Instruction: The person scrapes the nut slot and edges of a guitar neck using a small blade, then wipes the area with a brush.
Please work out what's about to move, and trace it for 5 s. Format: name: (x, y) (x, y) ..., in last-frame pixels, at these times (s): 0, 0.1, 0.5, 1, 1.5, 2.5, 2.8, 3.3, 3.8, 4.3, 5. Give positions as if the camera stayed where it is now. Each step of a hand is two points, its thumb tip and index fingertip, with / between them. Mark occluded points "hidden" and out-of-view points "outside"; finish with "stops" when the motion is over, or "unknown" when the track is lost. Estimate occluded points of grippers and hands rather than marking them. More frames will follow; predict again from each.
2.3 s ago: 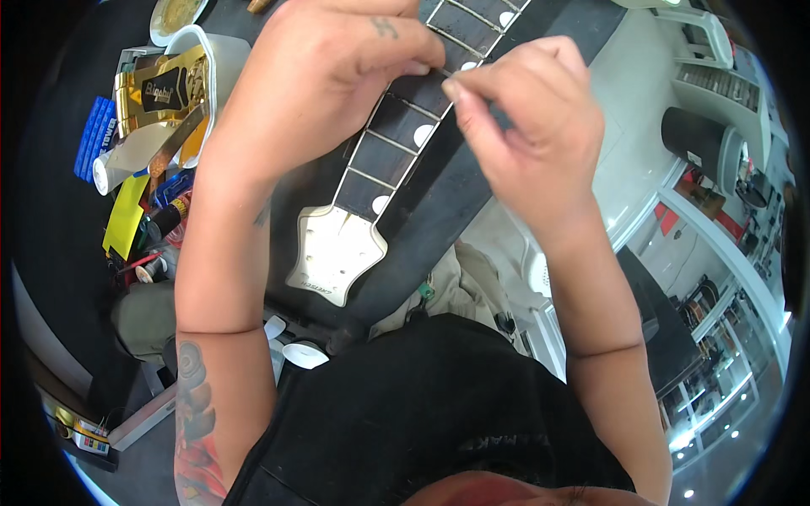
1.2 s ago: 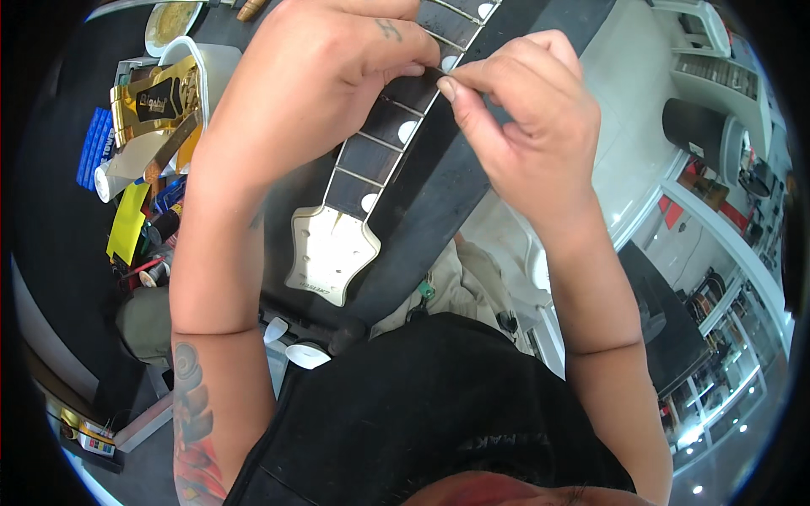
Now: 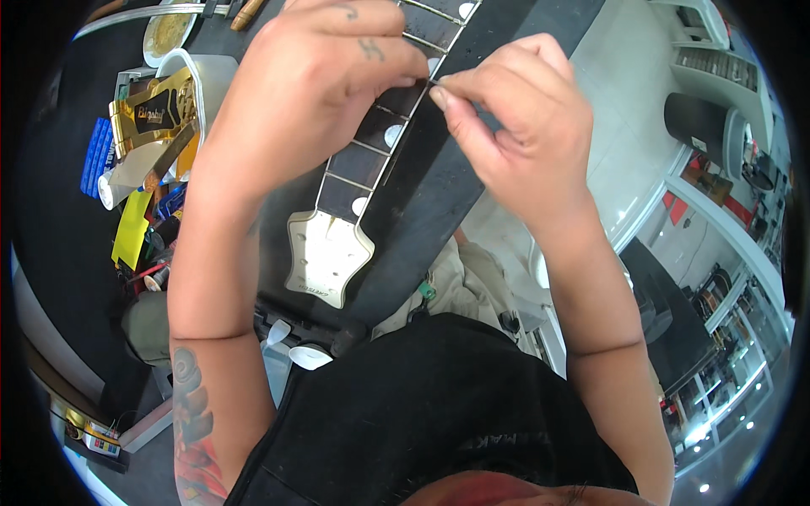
small steel utility blade: (429, 81) (419, 104) (420, 93) (409, 114) (399, 121) (554, 219) (596, 226) (571, 196) (548, 213) (543, 208) (549, 198)
wide yellow-handled paintbrush: hidden hidden hidden hidden hidden hidden hidden hidden outside (613, 184) outside
left hand: (389, 90)/(414, 70) (375, 104)/(404, 80) (376, 102)/(400, 77) (367, 114)/(397, 93) (352, 129)/(387, 103) (328, 296)/(364, 288) (433, 296)/(429, 254) (312, 61)/(305, 42) outside (246, 66)/(257, 17) outside
right hand: (451, 100)/(450, 88) (441, 118)/(440, 108) (442, 115)/(441, 107) (428, 135)/(437, 128) (422, 143)/(423, 128) (578, 221)/(591, 223) (623, 231)/(626, 236) (581, 211)/(582, 217) (560, 223)/(562, 227) (555, 216)/(556, 220) (561, 205)/(561, 211)

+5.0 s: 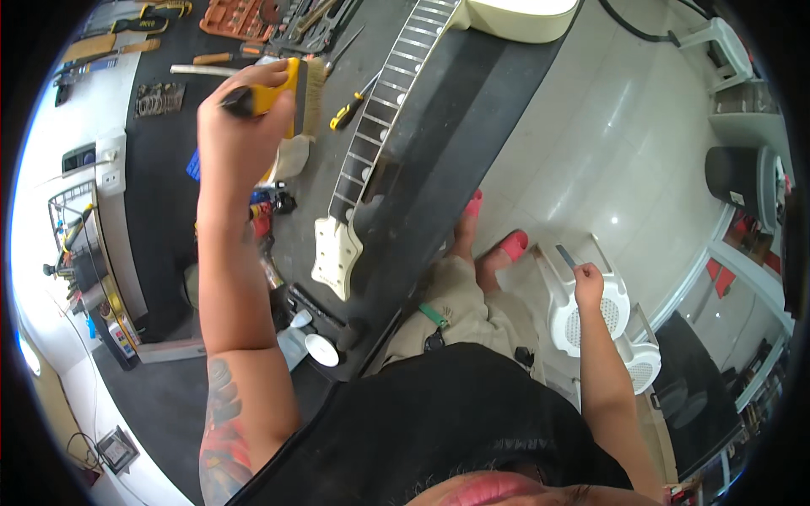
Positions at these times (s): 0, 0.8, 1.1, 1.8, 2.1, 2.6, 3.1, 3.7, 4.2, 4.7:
small steel utility blade: (567, 258) (565, 254) (562, 253) (578, 225) (545, 168) (433, 226) (449, 261) (494, 279) (482, 160) (582, 135)
wide yellow-handled paintbrush: (289, 99) (314, 41) (301, 33) (347, 64) (340, 69) (321, 84) stops
left hand: (296, 99)/(298, 78) (326, 44)/(331, 29) (309, 44)/(305, 35) (340, 21)/(333, 16) (326, 88)/(324, 70) (408, 225)/(417, 212) (423, 270)/(425, 266) (484, 281)/(485, 272) (486, 285)/(497, 274) (494, 266)/(500, 256)
right hand: (577, 265)/(578, 271) (576, 263)/(577, 269) (572, 261)/(574, 268) (586, 237)/(582, 245) (565, 194)/(560, 202) (455, 226)/(461, 233) (501, 211)/(489, 228) (510, 259)/(489, 263) (512, 173)/(514, 178) (602, 161)/(601, 163)

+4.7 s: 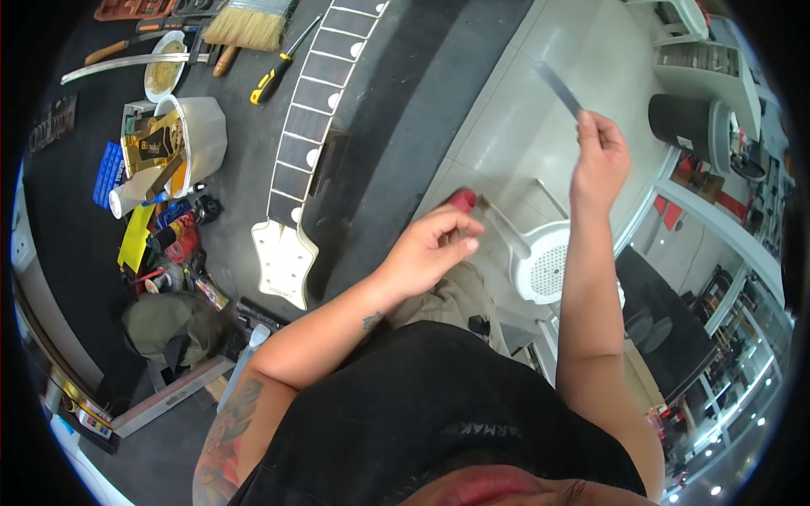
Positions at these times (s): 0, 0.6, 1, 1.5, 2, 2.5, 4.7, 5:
small steel utility blade: (559, 90) (484, 151) (462, 120) (524, 191) (429, 263) (340, 200) (329, 143) (320, 168)
left hand: (474, 240)/(478, 227) (455, 123)/(433, 97) (441, 127)/(400, 87) (459, 215)/(466, 211) (396, 278)/(414, 256) (290, 200)/(302, 175) (302, 146)/(313, 138) (294, 164)/(304, 155)
right hand: (583, 118)/(580, 120) (515, 167)/(531, 144) (482, 129)/(476, 129) (535, 200)/(534, 205) (482, 235)/(472, 224) (389, 218)/(380, 201) (340, 163)/(337, 159) (333, 176)/(331, 170)

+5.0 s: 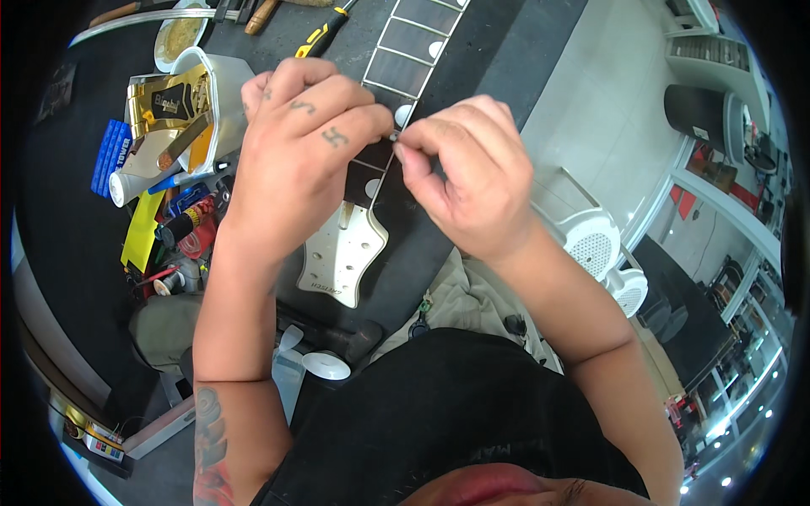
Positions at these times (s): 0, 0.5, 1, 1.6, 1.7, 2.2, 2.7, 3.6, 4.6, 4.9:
small steel utility blade: (394, 135) (390, 128) (390, 112) (402, 89) (394, 114) (394, 131) (393, 138) (368, 130) (362, 101) (354, 122)
left hand: (356, 132)/(375, 118) (354, 119)/(376, 109) (358, 103)/(379, 93) (367, 91)/(389, 79) (358, 102)/(379, 91) (365, 118)/(380, 106) (361, 128)/(379, 118) (342, 123)/(358, 108) (332, 104)/(354, 84) (326, 116)/(342, 101)
right hand: (407, 147)/(413, 137) (407, 137)/(413, 129) (403, 125)/(411, 119) (413, 111)/(419, 100) (409, 128)/(414, 116) (410, 144)/(414, 131) (408, 149)/(415, 139) (387, 143)/(394, 134) (382, 116)/(391, 112) (375, 136)/(382, 133)

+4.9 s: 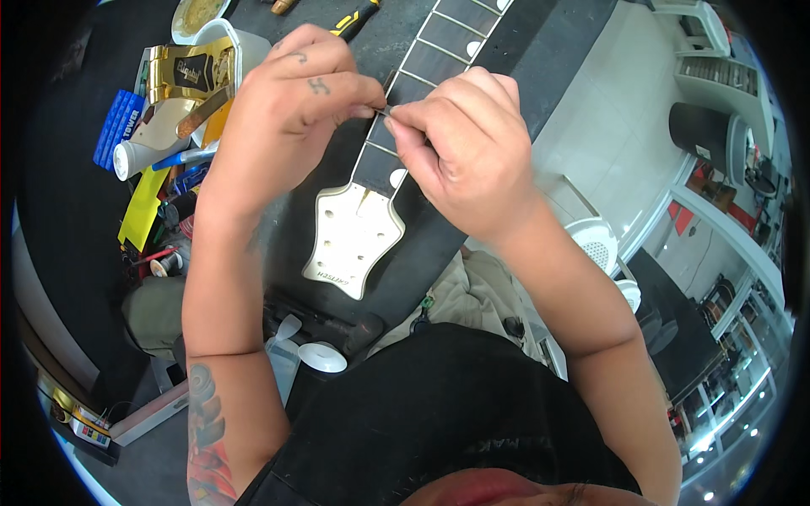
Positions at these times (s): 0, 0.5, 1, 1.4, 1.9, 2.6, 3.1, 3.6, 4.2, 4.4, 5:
small steel utility blade: (383, 110) (382, 110) (386, 104) (398, 92) (394, 113) (419, 74) (418, 81) (415, 107) (419, 118) (437, 91) (407, 166)
left hand: (353, 102)/(374, 87) (347, 105)/(371, 91) (349, 102)/(374, 84) (360, 89)/(379, 74) (360, 103)/(382, 87) (386, 84)/(405, 71) (384, 87)/(400, 71) (389, 106)/(405, 90) (402, 118)/(420, 100) (409, 95)/(428, 80) (354, 177)/(396, 157)
right hand: (402, 126)/(412, 124) (397, 131)/(406, 125) (401, 118)/(410, 113) (410, 117)/(420, 111) (410, 129)/(415, 122) (429, 101)/(438, 94) (427, 106)/(440, 102) (426, 130)/(438, 123) (436, 124)/(445, 121) (450, 104)/(457, 100) (411, 186)/(425, 179)

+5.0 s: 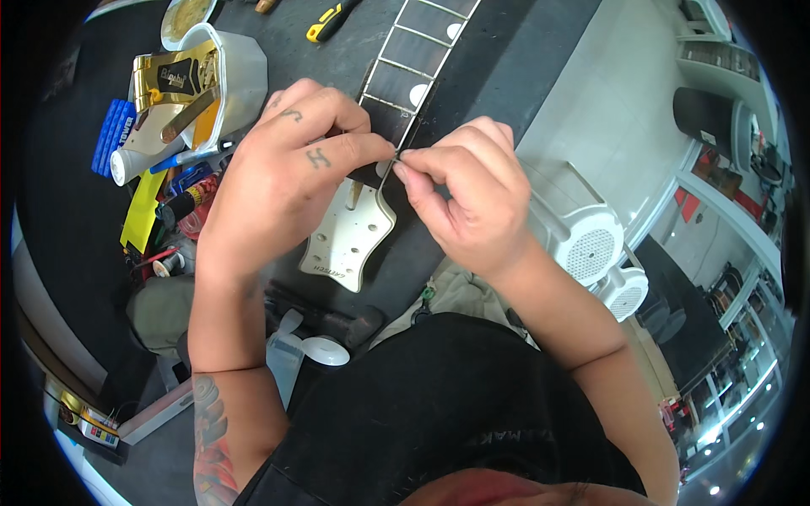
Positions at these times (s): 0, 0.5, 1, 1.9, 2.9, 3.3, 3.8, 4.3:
small steel utility blade: (396, 154) (406, 132) (409, 123) (412, 109) (396, 112) (394, 99) (390, 101) (386, 103)
left hand: (343, 168)/(383, 145) (359, 130)/(388, 118) (365, 125)/(387, 113) (366, 110)/(391, 98) (353, 116)/(376, 102) (356, 105)/(373, 91) (346, 111)/(368, 91) (339, 115)/(361, 97)
right hand: (402, 175)/(414, 166) (414, 151)/(422, 142) (417, 151)/(425, 142) (418, 136)/(430, 127) (410, 131)/(414, 124) (404, 126)/(416, 120) (401, 126)/(410, 120) (400, 129)/(403, 122)

